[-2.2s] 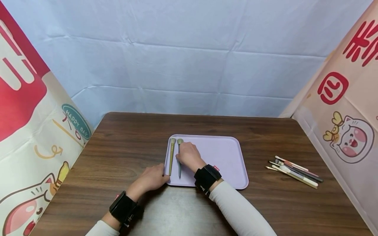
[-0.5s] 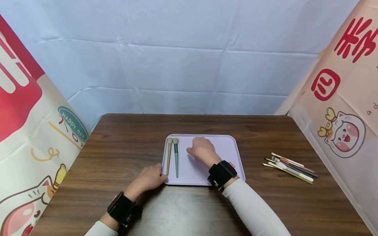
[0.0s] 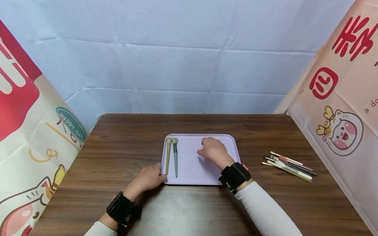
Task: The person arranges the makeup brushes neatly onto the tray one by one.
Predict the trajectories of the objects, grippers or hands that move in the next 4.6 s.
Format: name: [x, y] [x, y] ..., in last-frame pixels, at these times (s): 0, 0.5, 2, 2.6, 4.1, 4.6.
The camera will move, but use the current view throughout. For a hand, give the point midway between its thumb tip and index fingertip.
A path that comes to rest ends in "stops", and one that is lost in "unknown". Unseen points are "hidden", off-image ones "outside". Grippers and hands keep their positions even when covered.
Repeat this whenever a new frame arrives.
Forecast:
right hand: [205, 148] [215, 149] [254, 156] [270, 162] [281, 170] [281, 170]

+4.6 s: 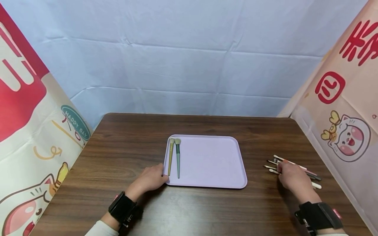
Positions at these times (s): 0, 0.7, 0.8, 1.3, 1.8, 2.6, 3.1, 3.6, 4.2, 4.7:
slim olive brush with white tip: [291, 180] [289, 181] [287, 181] [280, 178] [271, 172] [250, 166] [238, 166] [225, 163] [209, 160] [200, 158]
right hand: [285, 174] [282, 176] [280, 175] [274, 171] [267, 166] [247, 157] [238, 154] [227, 152] [213, 150] [205, 149]

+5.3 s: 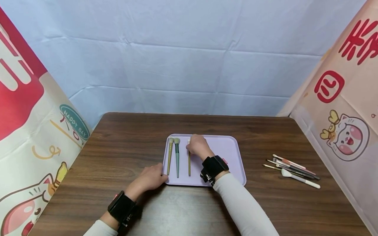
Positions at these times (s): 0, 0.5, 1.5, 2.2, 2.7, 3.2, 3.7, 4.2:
right hand: [195, 149] [191, 149] [189, 150] [197, 148] [213, 149] [236, 153] [254, 159] [271, 166]

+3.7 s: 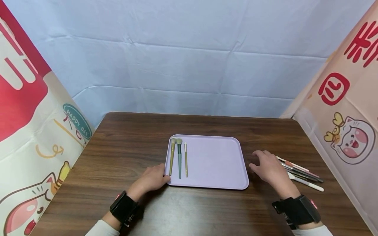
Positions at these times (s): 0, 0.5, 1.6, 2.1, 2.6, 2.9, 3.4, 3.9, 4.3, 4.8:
short white makeup brush: [304, 182] [304, 182] [304, 183] [304, 182] [303, 182] [302, 181] [295, 178] [287, 176] [280, 174] [270, 170]
right hand: [257, 161] [274, 168] [305, 183] [307, 181] [307, 182] [306, 181] [299, 176] [290, 173] [282, 171] [272, 167]

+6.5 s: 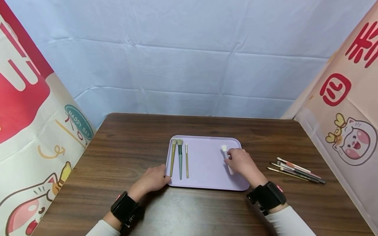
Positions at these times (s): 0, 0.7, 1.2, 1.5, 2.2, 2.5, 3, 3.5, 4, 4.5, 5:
short white makeup brush: [227, 160] [215, 157] [206, 157] [201, 157] [196, 157] stops
right hand: [231, 159] [219, 158] [211, 158] [205, 158] [200, 159] [198, 159] [197, 160] [198, 160] [197, 160] [201, 158] [210, 157]

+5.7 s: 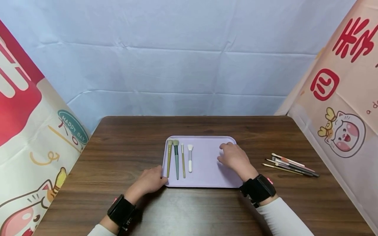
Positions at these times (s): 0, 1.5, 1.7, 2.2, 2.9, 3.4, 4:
right hand: [224, 153] [270, 166] [277, 169] [282, 172] [286, 171] stops

